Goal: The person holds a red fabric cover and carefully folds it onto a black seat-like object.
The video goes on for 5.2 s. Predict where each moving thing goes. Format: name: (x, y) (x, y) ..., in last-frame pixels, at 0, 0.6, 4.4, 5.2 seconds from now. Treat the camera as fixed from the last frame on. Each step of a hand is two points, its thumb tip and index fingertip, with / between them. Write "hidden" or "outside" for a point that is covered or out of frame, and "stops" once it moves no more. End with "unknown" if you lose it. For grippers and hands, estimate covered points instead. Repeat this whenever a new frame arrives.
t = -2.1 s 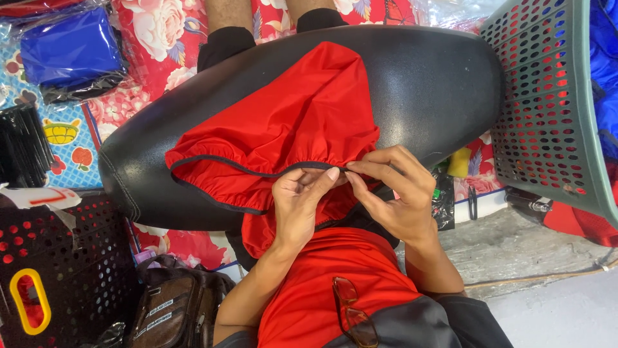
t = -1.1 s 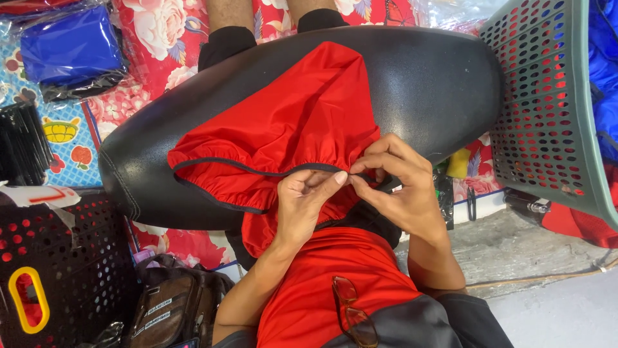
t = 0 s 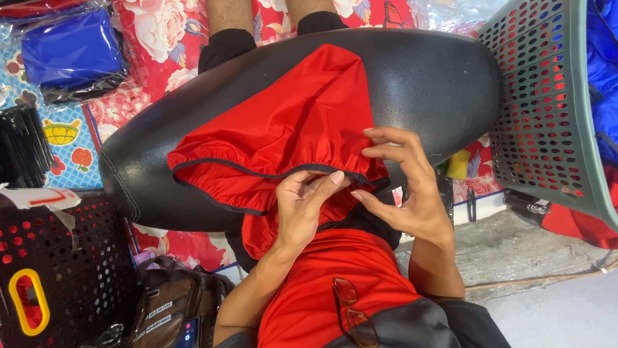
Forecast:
red fabric seat cover with black trim: (288, 132) (288, 131) outside (267, 57)
left hand: (341, 175)/(337, 170) (337, 172)/(330, 168) (12, 137)/(6, 133) outside
right hand: (351, 185)/(362, 149) (354, 177)/(369, 156) outside outside

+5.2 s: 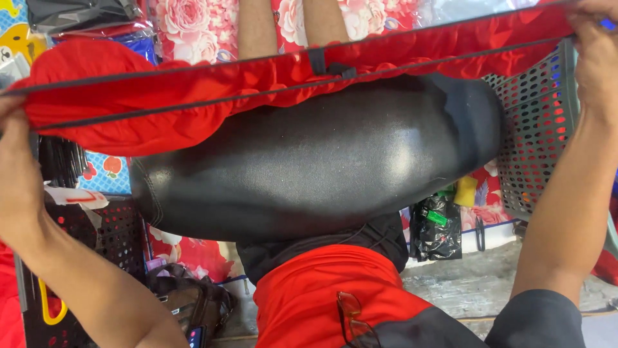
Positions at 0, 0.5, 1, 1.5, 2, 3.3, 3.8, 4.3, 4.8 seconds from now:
red fabric seat cover with black trim: (290, 79) (302, 100) (315, 116) (317, 117) (325, 116) (312, 121) (327, 109) (335, 108) (332, 111)
left hand: (17, 112)/(30, 99) (52, 192)/(51, 193) (155, 217)/(141, 219) (149, 223)/(139, 227) (169, 233)/(158, 227) (174, 235)/(153, 231) (355, 150)/(354, 140) (350, 147)/(353, 139) (352, 161)/(353, 150)
right hand: (575, 19)/(575, 11) (612, 82)/(591, 80) (504, 145)/(509, 130) (512, 135)/(512, 127) (516, 166)/(539, 129) (356, 168)/(345, 162) (378, 157)/(381, 163) (346, 160)/(348, 156) (346, 170)/(349, 172)

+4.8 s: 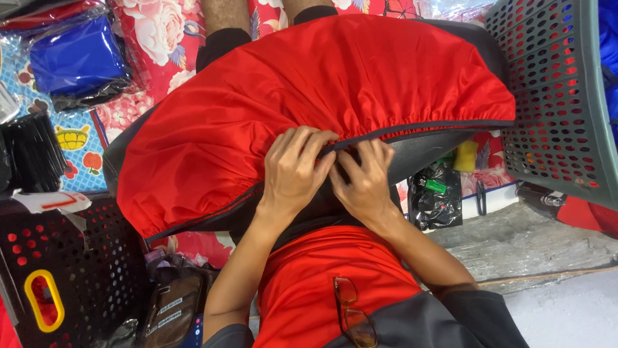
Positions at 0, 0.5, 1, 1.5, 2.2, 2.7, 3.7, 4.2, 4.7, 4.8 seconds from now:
red fabric seat cover with black trim: (309, 92) (306, 95) (300, 97) (295, 99) (282, 104) (289, 101) (312, 95) (297, 103) (313, 94) (322, 90)
left hand: (336, 146)/(335, 134) (313, 160)/(323, 155) (305, 173)/(312, 169) (103, 226)/(72, 223) (95, 202)/(78, 193) (143, 217)/(120, 214) (139, 227)/(138, 231) (127, 239)/(101, 244) (292, 158)/(279, 145) (336, 164)/(318, 140)
right hand: (332, 155)/(335, 157) (346, 151)/(341, 153) (341, 159)/(330, 161) (334, 159)/(321, 158) (334, 151)/(324, 153) (334, 153)/(322, 154) (162, 197)/(149, 142) (200, 148)/(181, 127) (279, 174)/(287, 131) (318, 157)/(320, 128)

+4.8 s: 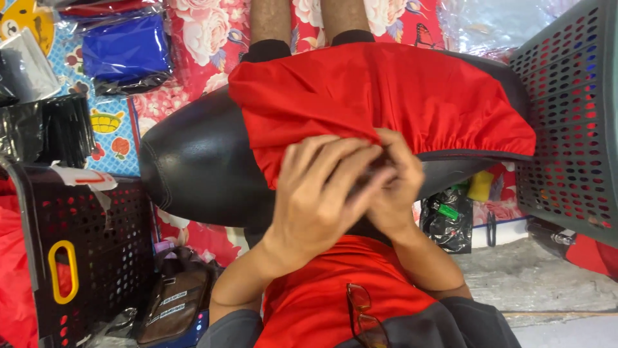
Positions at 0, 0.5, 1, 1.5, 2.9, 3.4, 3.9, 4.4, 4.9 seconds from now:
red fabric seat cover with black trim: (377, 102) (397, 103) (399, 105) (385, 101) (403, 102) (403, 104) (399, 107) (389, 105) (385, 103)
left hand: (384, 171)/(374, 146) (302, 173)/(306, 170) (282, 119)/(281, 117) (280, 49)/(281, 60) (268, 15)/outside (411, 174)/(422, 168) (425, 171)/(445, 156) (431, 182)/(436, 156) (430, 182)/(436, 155)
right hand: (358, 164)/(365, 136) (421, 149)/(443, 140) (431, 141)/(448, 135) (301, 193)/(292, 162) (431, 148)/(449, 129) (432, 148)/(440, 145) (429, 153)/(445, 145) (532, 153)/(527, 156) (553, 154)/(540, 157)

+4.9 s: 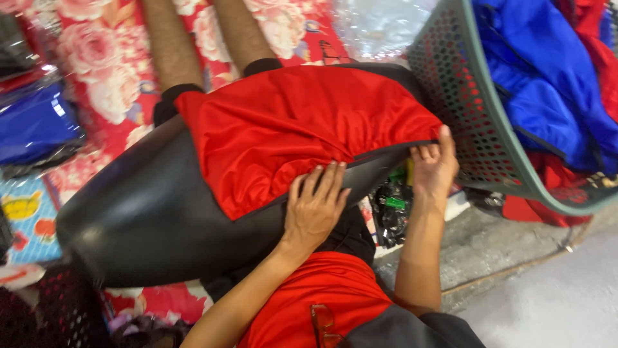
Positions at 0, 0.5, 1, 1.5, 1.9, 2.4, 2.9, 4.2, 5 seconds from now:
red fabric seat cover with black trim: (295, 126) (310, 122) (256, 141) (248, 142) (253, 136) (252, 140) (256, 141) (248, 142) (244, 156)
left hand: (349, 186)/(345, 162) (341, 189)/(336, 162) (338, 208)/(335, 187) (290, 266)/(274, 276) (251, 223)/(243, 212) (237, 219)/(238, 220) (242, 223)/(237, 225) (255, 225)/(236, 222) (324, 204)/(325, 193)
right hand: (446, 129)/(440, 133) (444, 123)/(445, 123) (230, 202)/(230, 202) (236, 231)/(236, 222) (281, 222)/(278, 212) (327, 166)/(324, 166) (323, 170)/(322, 169) (328, 161)/(320, 157) (305, 158)/(298, 139)

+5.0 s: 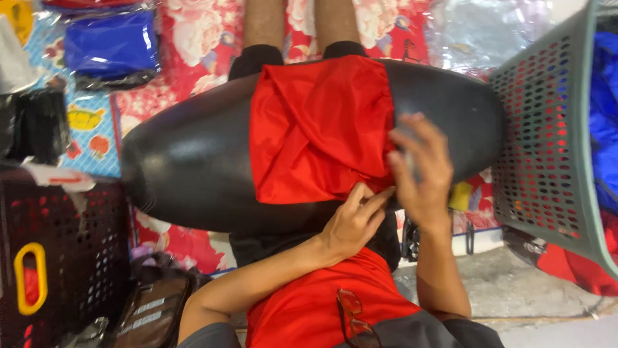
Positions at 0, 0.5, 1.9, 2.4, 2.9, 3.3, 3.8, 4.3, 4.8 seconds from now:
red fabric seat cover with black trim: (322, 130) (320, 134) (315, 138) (323, 128) (324, 131) (320, 130) (315, 133) (311, 136) (301, 125)
left hand: (383, 202)/(390, 192) (390, 231)/(398, 217) (262, 66)/(276, 50) (375, 193)/(378, 171) (374, 195)/(379, 176) (373, 194)/(376, 178) (372, 197)/(375, 178) (384, 188)/(387, 180) (384, 147)/(391, 144)
right hand: (391, 152)/(390, 132) (382, 186)/(383, 176) (380, 195)/(382, 189) (398, 194)/(386, 187) (376, 135)/(399, 127) (385, 127)/(383, 129) (387, 138)/(372, 141) (391, 141)/(380, 138) (378, 175)/(387, 136)

